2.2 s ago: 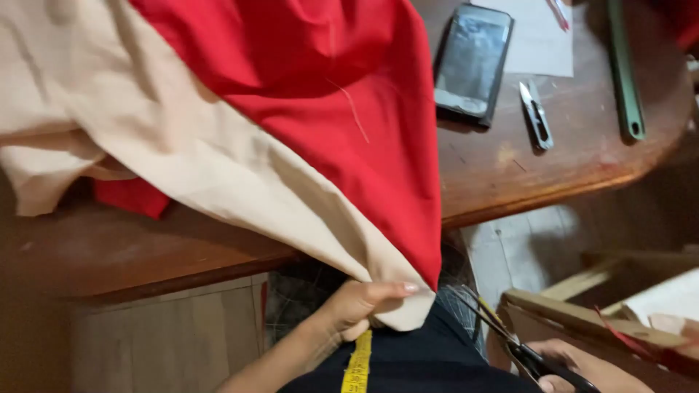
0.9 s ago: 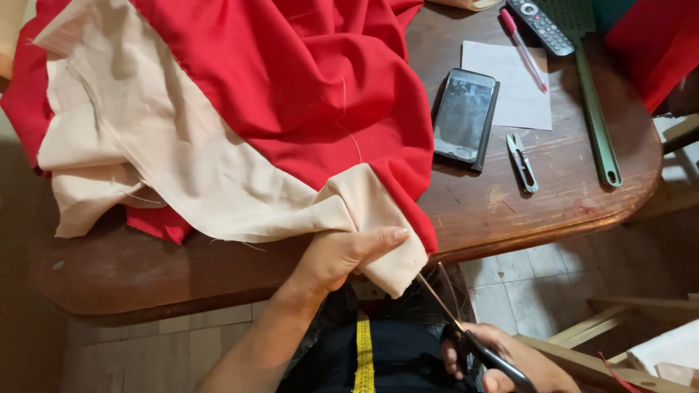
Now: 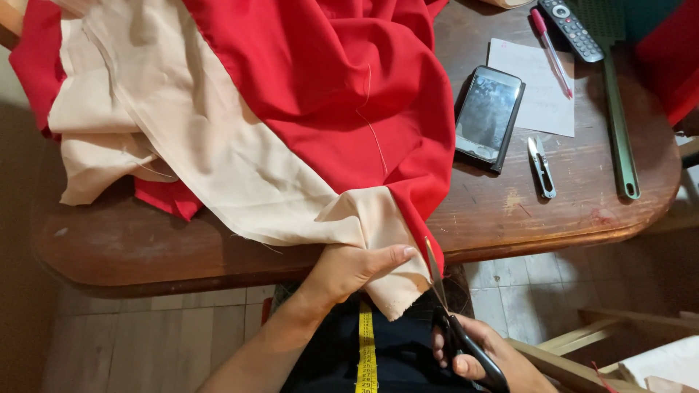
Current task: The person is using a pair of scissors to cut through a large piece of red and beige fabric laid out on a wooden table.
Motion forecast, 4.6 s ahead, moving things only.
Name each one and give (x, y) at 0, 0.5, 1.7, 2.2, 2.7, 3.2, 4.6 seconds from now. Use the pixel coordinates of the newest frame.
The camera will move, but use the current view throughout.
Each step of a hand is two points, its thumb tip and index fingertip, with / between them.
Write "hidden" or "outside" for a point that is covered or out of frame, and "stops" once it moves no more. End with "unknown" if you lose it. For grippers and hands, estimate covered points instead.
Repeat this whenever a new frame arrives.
black-handled scissors: (449, 318) (454, 318) (464, 323) (464, 325) (460, 317) stops
left hand: (414, 247)/(408, 241) (414, 246)/(415, 236) (418, 245)/(414, 225) (415, 250)/(397, 224) (422, 257)/(417, 255) (419, 258)/(397, 228) (393, 238)/(398, 224)
right hand: (456, 362)/(436, 348) (456, 361)/(442, 348) (465, 371)/(466, 363) (463, 373)/(468, 365) (463, 370)/(462, 354) (456, 367)/(467, 359) (466, 374)/(449, 347)

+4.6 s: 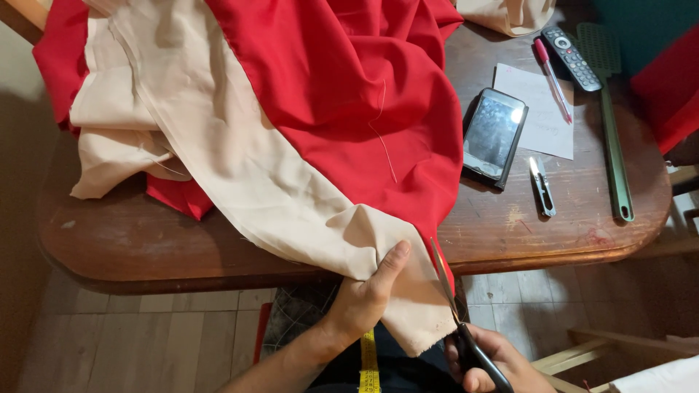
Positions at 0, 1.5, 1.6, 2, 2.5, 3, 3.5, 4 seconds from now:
black-handled scissors: (460, 325) hidden (474, 344) (461, 336) (450, 326) (451, 329) (445, 321) (440, 316)
left hand: (405, 244)/(408, 231) (390, 253)/(390, 231) (403, 249)/(400, 254) (408, 259)/(400, 266) (412, 266)/(369, 292) (411, 270)/(410, 257) (415, 277)/(411, 270) (412, 276)/(409, 266)

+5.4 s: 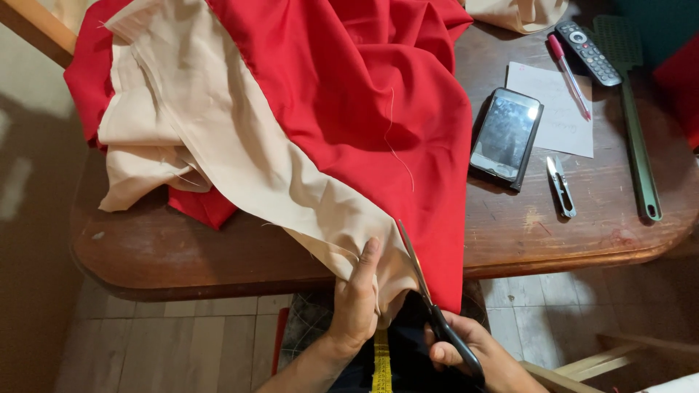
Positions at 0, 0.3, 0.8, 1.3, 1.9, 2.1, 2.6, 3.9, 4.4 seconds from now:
black-handled scissors: (433, 308) (433, 308) (453, 324) (453, 326) (440, 316) (440, 315) (442, 316) (422, 296) (423, 297)
left hand: (373, 239)/(371, 225) (375, 239)/(363, 216) (312, 235)/(335, 218) (382, 231)/(371, 250) (384, 252)/(376, 254) (384, 251)/(379, 246) (386, 251)/(377, 252) (378, 244)/(354, 262) (382, 244)/(361, 253)
right hand: (428, 350)/(434, 347) (430, 350)/(441, 354) (453, 364)/(459, 359) (454, 369)/(464, 363) (450, 364)/(442, 354) (449, 358)/(446, 353) (448, 363)/(457, 356) (428, 337)/(430, 334) (424, 340)/(437, 341)

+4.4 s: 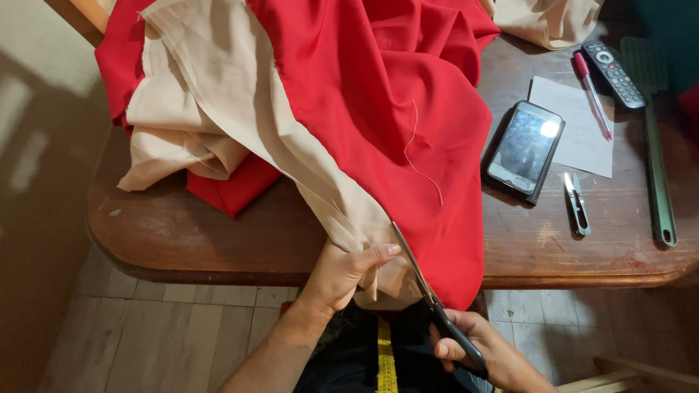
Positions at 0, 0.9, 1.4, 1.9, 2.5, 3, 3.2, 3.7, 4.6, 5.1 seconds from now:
black-handled scissors: (433, 302) (426, 298) (423, 314) (406, 292) (403, 287) (406, 289) (405, 291) (391, 276) (391, 278) (385, 266)
left hand: (398, 246)/(377, 253) (403, 254)/(403, 239) (359, 212)/(331, 255) (350, 209)/(329, 244) (346, 207)/(327, 254) (347, 208)/(327, 258) (348, 208)/(330, 265) (345, 210)/(336, 243) (349, 211)/(339, 266) (347, 217)/(339, 237)
right hand: (432, 345)/(444, 348) (423, 339)/(435, 346) (418, 354)/(437, 353) (411, 337)/(406, 331) (415, 333)/(412, 331) (411, 338)/(420, 337) (409, 340)/(420, 340) (394, 320)/(396, 324) (390, 319)/(403, 327) (386, 305)/(391, 314)

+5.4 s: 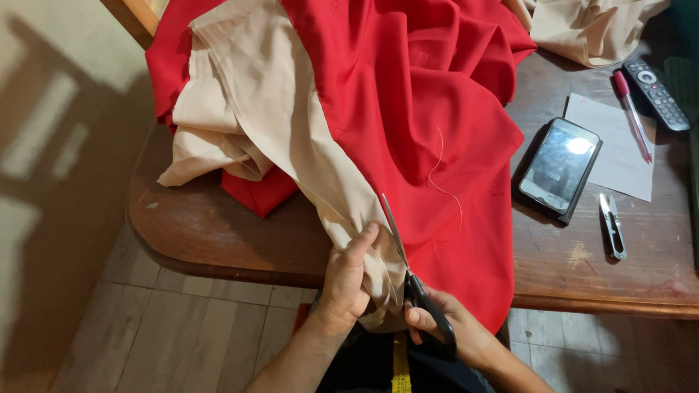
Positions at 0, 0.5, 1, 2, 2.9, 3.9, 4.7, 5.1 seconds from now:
black-handled scissors: (411, 275) (411, 278) (424, 313) (414, 292) (417, 297) (412, 285) stops
left hand: (376, 223)/(379, 219) (380, 223)/(378, 231) (329, 207)/(352, 201) (371, 223)/(366, 215) (374, 224)/(372, 220) (376, 229)/(375, 219) (381, 231)/(380, 219) (384, 235)/(382, 217)
right hand: (407, 312)/(412, 322) (408, 312)/(421, 336) (420, 354)/(429, 350) (428, 334)/(418, 338) (415, 340)/(426, 341) (411, 328)/(420, 332) (414, 325)/(415, 326) (411, 326)/(422, 337)

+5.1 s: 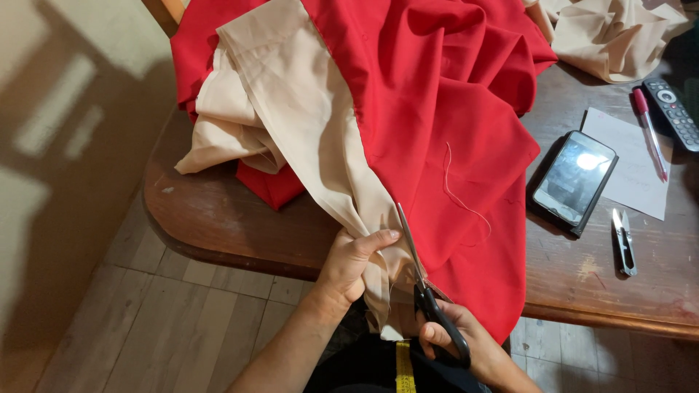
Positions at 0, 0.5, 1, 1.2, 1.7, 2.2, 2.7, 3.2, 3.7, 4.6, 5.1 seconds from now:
black-handled scissors: (423, 286) (422, 289) (411, 278) (409, 274) (412, 275) (412, 276) (419, 314) (417, 300) (422, 291) stops
left hand: (398, 234)/(397, 217) (401, 232)/(401, 215) (386, 227)/(380, 207) (387, 228)/(383, 213) (390, 229)/(387, 212) (392, 226)/(388, 209) (356, 196)/(351, 184) (378, 207)/(374, 194) (367, 189)/(369, 185) (372, 187)/(379, 182) (374, 189)/(383, 179)
right hand: (420, 326)/(429, 338) (423, 331)/(424, 337) (415, 319)/(405, 322) (408, 313)/(404, 317) (411, 314)/(411, 320) (409, 314)/(417, 329) (414, 361)/(426, 361) (417, 347)/(410, 338) (441, 343)/(428, 342) (426, 338)/(428, 327) (422, 337)/(435, 344)

